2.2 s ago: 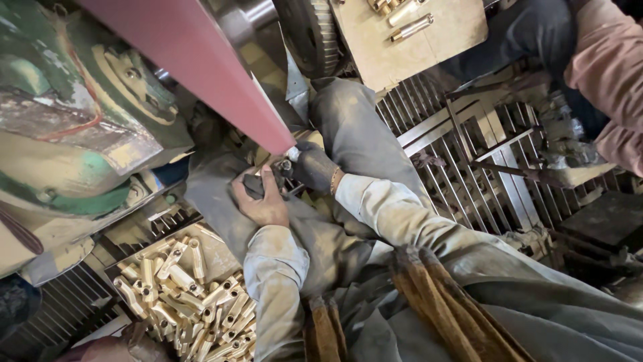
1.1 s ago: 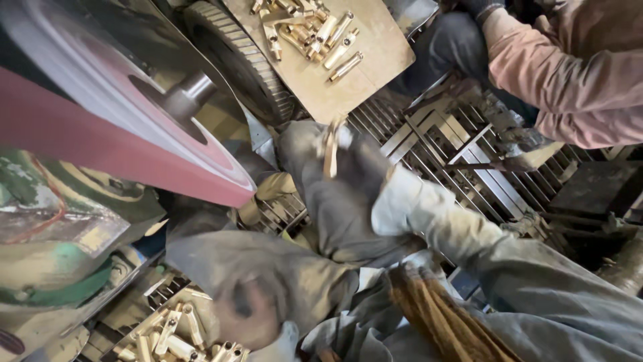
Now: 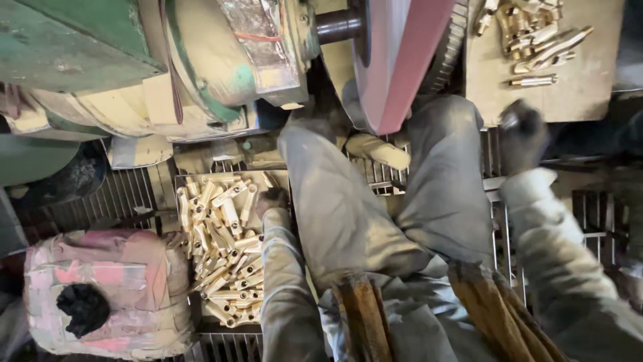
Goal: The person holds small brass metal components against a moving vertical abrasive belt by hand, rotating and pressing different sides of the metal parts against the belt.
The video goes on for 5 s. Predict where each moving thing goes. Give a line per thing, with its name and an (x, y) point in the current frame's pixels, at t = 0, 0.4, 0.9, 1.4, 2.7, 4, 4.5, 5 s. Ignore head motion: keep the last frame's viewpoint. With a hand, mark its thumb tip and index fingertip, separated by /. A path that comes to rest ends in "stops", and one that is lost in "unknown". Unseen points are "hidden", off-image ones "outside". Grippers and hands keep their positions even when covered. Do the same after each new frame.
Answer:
brass metal component: hidden (258, 209) (378, 211) (401, 204) (387, 146) (376, 151) (383, 148) (398, 175)
left hand: (286, 188)/(275, 192) (268, 214)/(267, 217) (370, 230)/(368, 217) (374, 209)/(374, 194) (371, 145)/(368, 144) (363, 149)/(360, 145) (365, 149)/(362, 143) (370, 174)/(368, 168)
right hand: (510, 119)/(512, 113) (441, 202)/(437, 190) (395, 236)/(392, 208) (421, 217)/(416, 194) (402, 150)/(403, 139) (394, 152)/(387, 144) (400, 150)/(398, 136) (416, 172)/(409, 153)

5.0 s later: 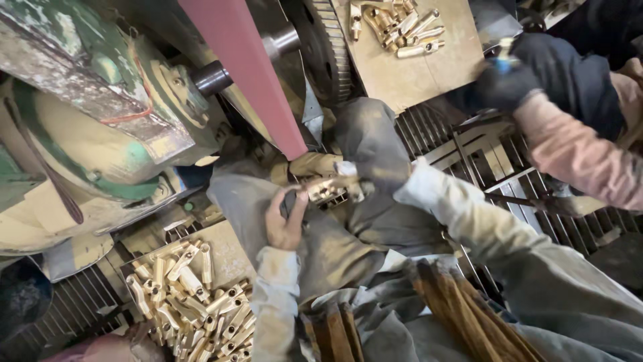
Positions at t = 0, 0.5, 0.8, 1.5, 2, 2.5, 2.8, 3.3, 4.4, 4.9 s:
brass metal component: (330, 185) (327, 177) (314, 161) (316, 156) (329, 178) (335, 182) (317, 160) (315, 153) (326, 194) (291, 169)
left hand: (303, 194)/(301, 189) (311, 194)/(307, 186) (305, 174)/(304, 170) (303, 167)/(300, 160) (308, 193)/(305, 184) (314, 204)/(306, 191) (303, 174)/(303, 170) (298, 163)/(301, 160) (296, 206)/(301, 198) (273, 179)/(272, 174)
right hand: (344, 175)/(332, 162) (355, 172)/(340, 158) (339, 152)/(327, 145) (332, 151)/(326, 143) (354, 170)/(341, 161) (364, 175)/(349, 162) (336, 144)/(329, 142) (333, 136)/(329, 135) (352, 187)/(342, 175) (314, 158)/(314, 150)

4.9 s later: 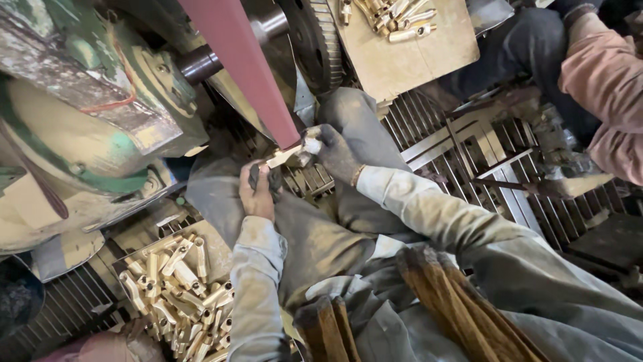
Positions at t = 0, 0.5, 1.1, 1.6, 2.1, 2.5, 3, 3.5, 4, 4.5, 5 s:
brass metal component: (284, 156) (289, 150) (291, 149) (298, 178) (343, 213) (310, 194) (300, 153) (298, 143) (304, 141) (302, 148) (283, 180)
left hand: (266, 167)/(264, 162) (274, 158)/(269, 159) (285, 153)/(278, 157) (291, 195)/(279, 188) (311, 213)/(325, 208) (309, 209)/(293, 194) (284, 169)/(281, 164) (272, 152)/(275, 150) (275, 148)/(286, 148) (285, 161)/(291, 160) (265, 200)/(255, 189)
right hand: (307, 143)/(307, 136) (305, 131)/(301, 131) (298, 128)/(290, 130) (313, 161)/(304, 163) (332, 240)/(312, 201) (329, 196)/(321, 174) (320, 152)/(308, 142) (309, 138)/(304, 132) (313, 134)/(308, 130) (312, 155)/(319, 140) (304, 175)/(295, 165)

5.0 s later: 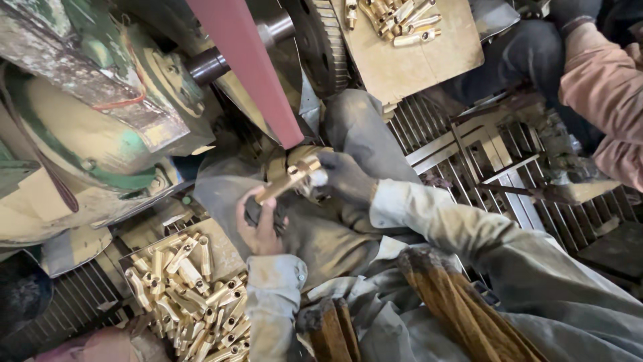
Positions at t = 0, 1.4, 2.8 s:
brass metal component: (287, 181) (288, 156) (339, 182)
left hand: (270, 200)/(259, 189) (280, 157)/(268, 160) (313, 193)/(305, 178)
right hand: (308, 177)/(299, 166) (296, 145)/(289, 145) (361, 190)/(352, 171)

